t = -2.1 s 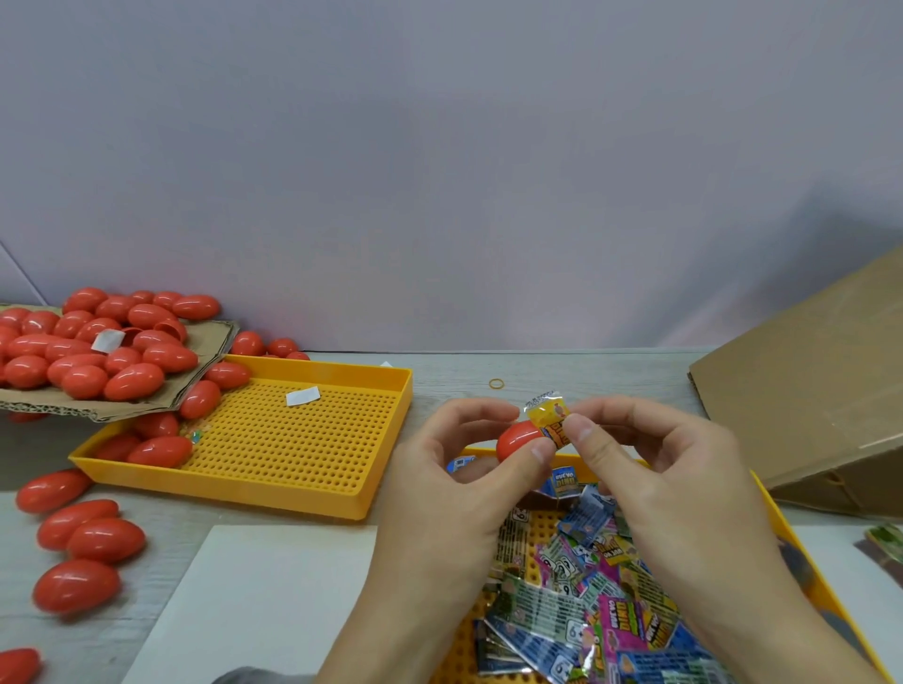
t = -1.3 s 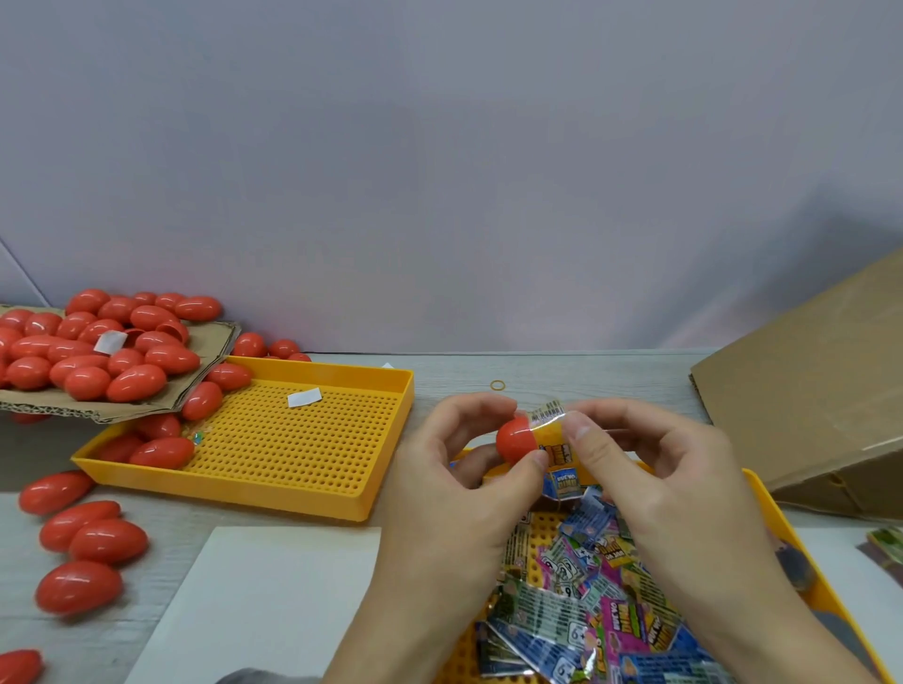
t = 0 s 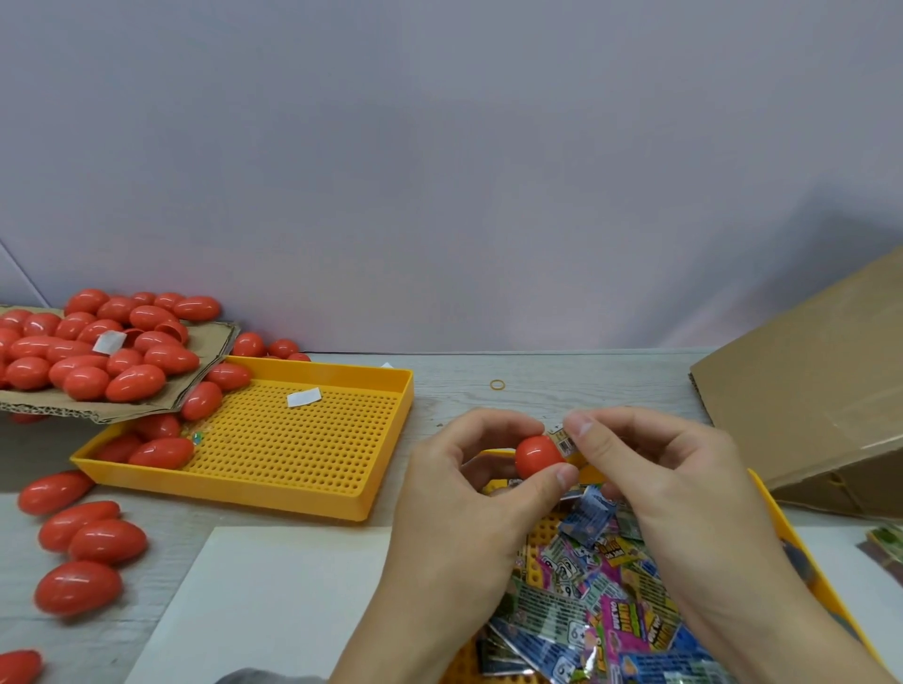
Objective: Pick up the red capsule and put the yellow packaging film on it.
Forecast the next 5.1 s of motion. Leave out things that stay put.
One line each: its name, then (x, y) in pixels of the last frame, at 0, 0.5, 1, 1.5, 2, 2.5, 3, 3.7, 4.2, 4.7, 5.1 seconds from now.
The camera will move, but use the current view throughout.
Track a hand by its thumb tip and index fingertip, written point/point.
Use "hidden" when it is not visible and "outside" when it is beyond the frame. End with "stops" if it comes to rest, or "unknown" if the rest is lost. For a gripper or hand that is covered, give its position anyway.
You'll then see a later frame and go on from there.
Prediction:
red plastic capsule: (539, 456) (519, 445) (527, 442) (517, 453) (543, 442) (532, 438) stops
yellow packaging film sleeve: (563, 443) (545, 428) (551, 428) (537, 433) (544, 437) (524, 438) (533, 437) (543, 441) (539, 437) stops
left hand: (588, 475)/(559, 430) (562, 450)/(553, 421) (561, 451)/(547, 419) (559, 445)/(544, 418) (548, 429)/(555, 418) (560, 425)/(572, 453) (529, 418)/(573, 456) (545, 413)/(574, 452) (533, 414)/(572, 447) (535, 416)/(579, 439) (509, 419)/(581, 456)
right hand: (588, 424)/(558, 408) (550, 439)/(544, 421) (522, 470)/(539, 414) (521, 489)/(513, 419) (515, 482)/(516, 406) (515, 485)/(514, 399) (505, 483)/(512, 389) (516, 482)/(506, 404) (511, 477)/(515, 388) (521, 474)/(522, 398) (500, 485)/(514, 395)

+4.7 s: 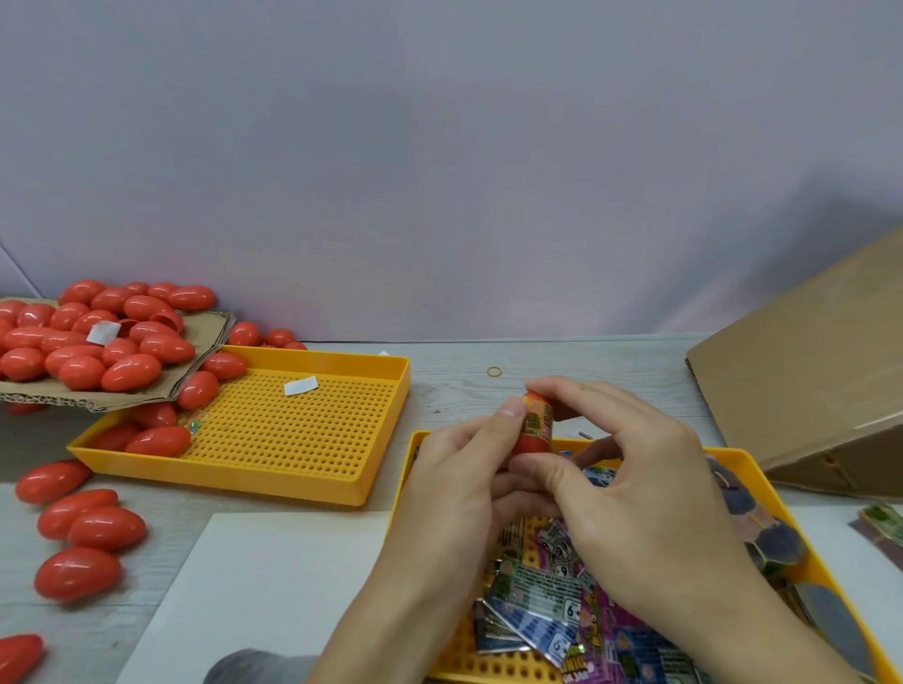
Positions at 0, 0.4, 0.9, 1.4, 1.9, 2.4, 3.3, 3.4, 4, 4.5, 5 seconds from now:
red plastic capsule: (533, 426) (530, 425) (517, 421) (525, 419) (531, 429) (527, 437) (531, 414) (532, 414) (516, 403) (533, 406) (529, 406)
yellow packaging film sleeve: (535, 420) (530, 422) (517, 420) (525, 420) (532, 427) (527, 436) (532, 414) (534, 414) (519, 406) (538, 411) (530, 414)
left hand: (530, 398)/(574, 420) (504, 402)/(576, 437) (491, 398)/(535, 412) (503, 395)/(533, 410) (510, 402)/(562, 436) (499, 407)/(553, 426) (531, 419)/(513, 411) (534, 422)/(514, 414) (529, 407)/(516, 401) (525, 414)/(514, 409) (541, 426)/(512, 391)
right hand: (517, 457)/(517, 381) (496, 467)/(509, 377) (506, 468)/(520, 365) (509, 462)/(516, 388) (498, 472)/(516, 391) (492, 477)/(509, 394) (529, 441)/(521, 383) (532, 440)/(525, 386) (530, 433)/(529, 387) (535, 442)/(525, 391) (516, 444)/(530, 398)

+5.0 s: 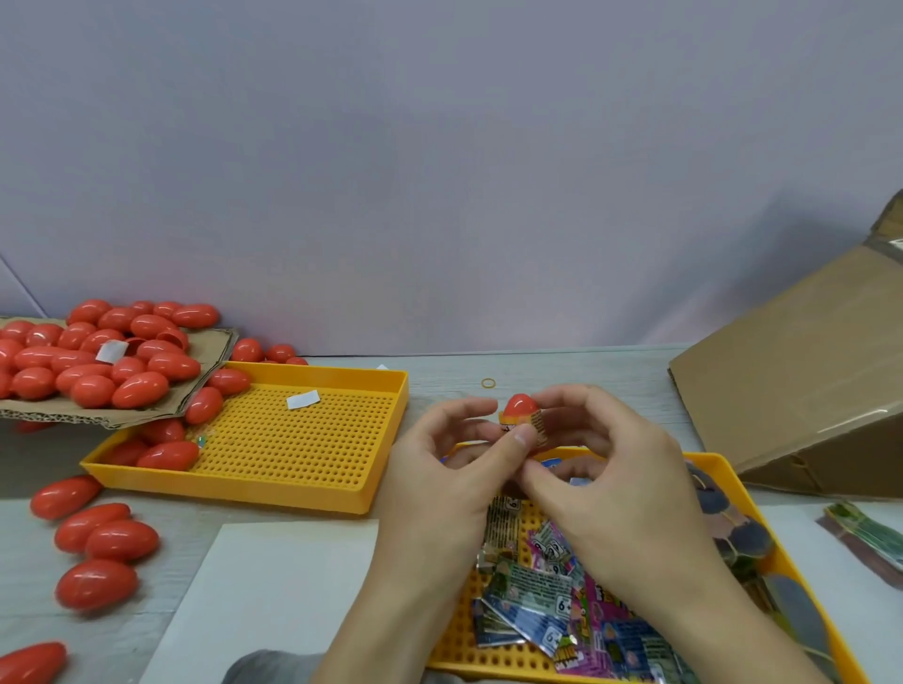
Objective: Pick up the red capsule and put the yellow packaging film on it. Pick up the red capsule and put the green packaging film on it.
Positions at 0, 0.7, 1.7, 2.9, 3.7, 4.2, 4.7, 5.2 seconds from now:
red plastic capsule: (521, 417) (548, 425) hidden hidden hidden hidden hidden hidden
yellow packaging film sleeve: (522, 424) (548, 430) hidden hidden hidden hidden hidden hidden
red plastic capsule: (295, 361) (295, 361) (295, 361) (392, 343) (559, 411) (563, 423) stops
left hand: (532, 436)/(505, 404) (514, 422)/(513, 423) (418, 382)/(450, 382) (398, 308)/(392, 316) (592, 453)/(570, 398) (595, 458)/(573, 380) (601, 455)/(575, 388) (596, 445)/(571, 387)
right hand: (510, 453)/(522, 410) (528, 426)/(540, 399) (573, 479)/(532, 481) (530, 467)/(521, 485) (573, 421)/(560, 395) (586, 426)/(556, 390) (584, 426)/(552, 401) (575, 424)/(561, 399)

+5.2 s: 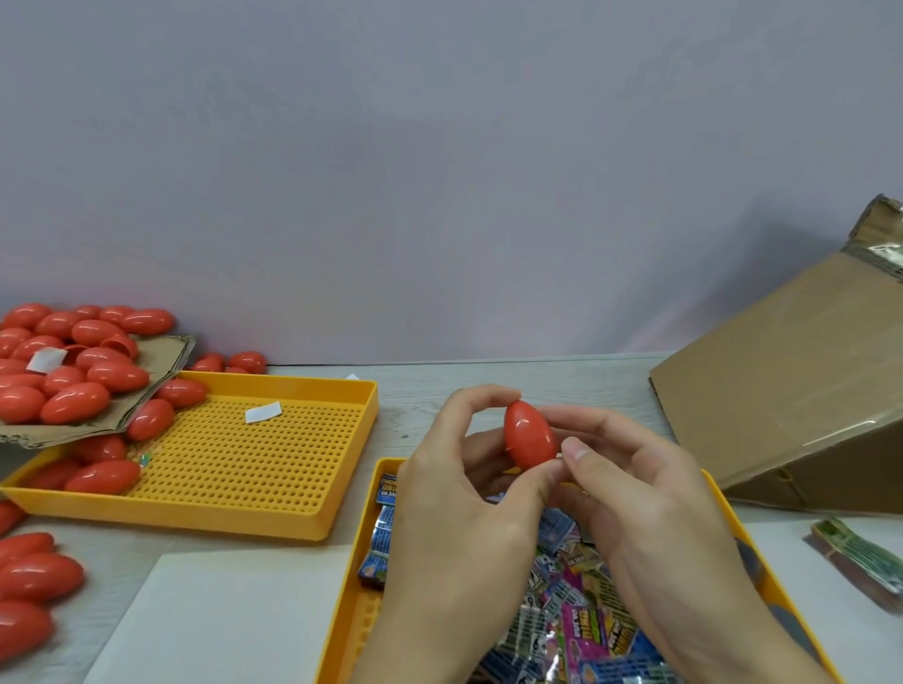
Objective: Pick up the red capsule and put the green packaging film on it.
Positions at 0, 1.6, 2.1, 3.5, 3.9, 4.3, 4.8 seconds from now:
red plastic capsule: (531, 437) (441, 418) (397, 414) (489, 493) (458, 468) (460, 473) (467, 471)
green packaging film sleeve: (525, 630) (525, 630) (476, 634) (580, 429) (532, 419) (546, 461) (552, 457)
left hand: (573, 463)/(546, 400) (479, 405)/(461, 387) (437, 385)/(404, 383) (585, 483)/(557, 446) (542, 424)/(535, 440) (547, 439)/(519, 498) (552, 432)/(521, 497)
right hand: (551, 439)/(536, 412) (530, 448)/(524, 433) (447, 654)/(456, 602) (592, 416)/(594, 398) (563, 427)/(552, 424) (561, 441)/(502, 448) (584, 437)/(554, 451)

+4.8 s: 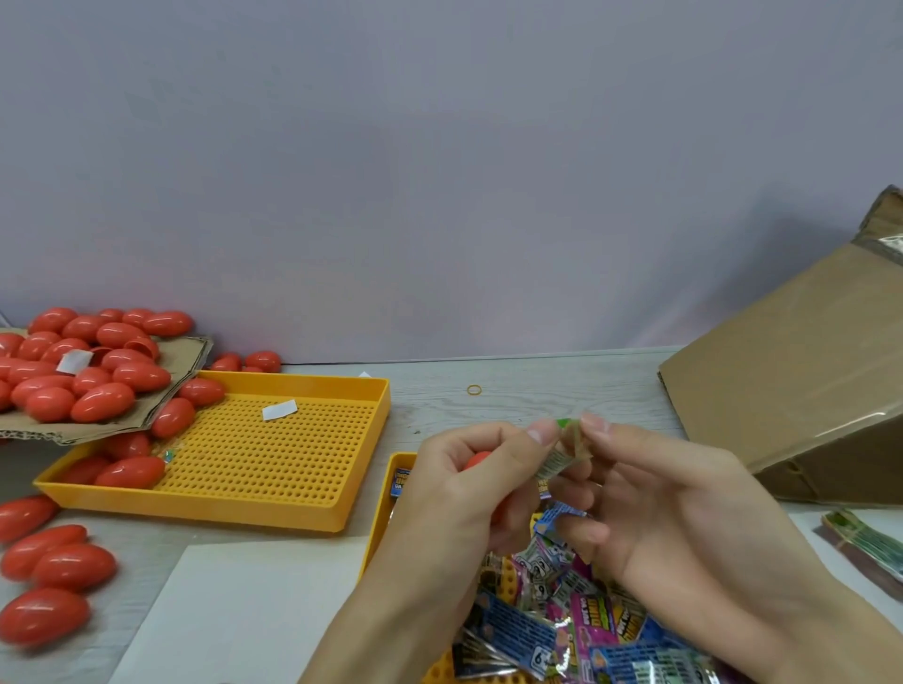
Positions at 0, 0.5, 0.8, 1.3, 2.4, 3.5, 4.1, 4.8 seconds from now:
red plastic capsule: (478, 461) (483, 488) (477, 463) (478, 488) (502, 441) (541, 443) (545, 449) (522, 431)
green packaging film sleeve: (560, 448) (529, 443) (542, 439) (515, 435) (566, 429) (568, 437) (571, 441) (545, 417)
left hand: (560, 425)/(531, 489) (532, 450)/(513, 470) (539, 460)/(520, 491) (514, 445)/(506, 474) (520, 429)/(523, 414) (567, 456)/(535, 401) (576, 474)/(544, 410) (548, 440)/(532, 398)
right hand: (591, 429)/(562, 443) (532, 481)/(533, 475) (549, 434)/(538, 429) (557, 441)/(523, 437) (568, 422)/(573, 412) (586, 415)/(570, 401) (585, 410)/(562, 414) (544, 453)/(540, 407)

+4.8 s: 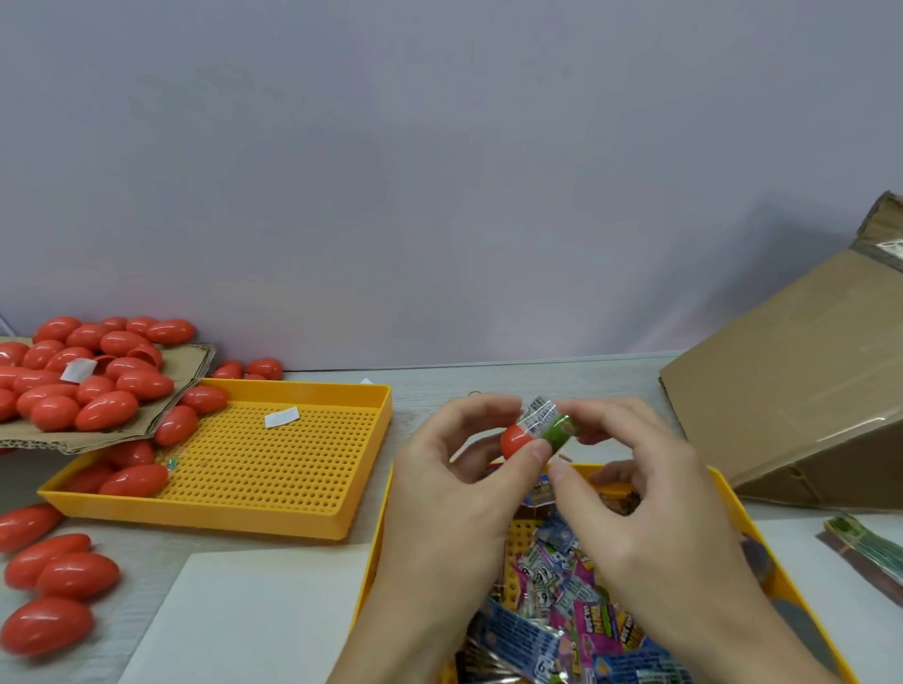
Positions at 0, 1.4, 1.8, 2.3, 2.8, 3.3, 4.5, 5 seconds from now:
red plastic capsule: (523, 439) (538, 446) (546, 452) (536, 443) (534, 454) (528, 429) (668, 364) (668, 364)
green packaging film sleeve: (546, 424) (541, 438) (549, 439) (533, 443) (535, 441) (527, 425) (662, 374) (662, 374)
left hand: (550, 447)/(533, 406) (553, 437)/(556, 423) (546, 429)/(583, 434) (562, 436)/(576, 460) (515, 424)/(581, 463) (518, 425)/(535, 423) (463, 410)/(497, 415) (374, 418)/(412, 410)
right hand: (546, 460)/(542, 414) (516, 483)/(522, 409) (522, 486)/(528, 404) (530, 489)/(522, 410) (512, 486)/(520, 408) (530, 461)/(544, 390) (589, 428)/(559, 406) (509, 387)/(478, 378)

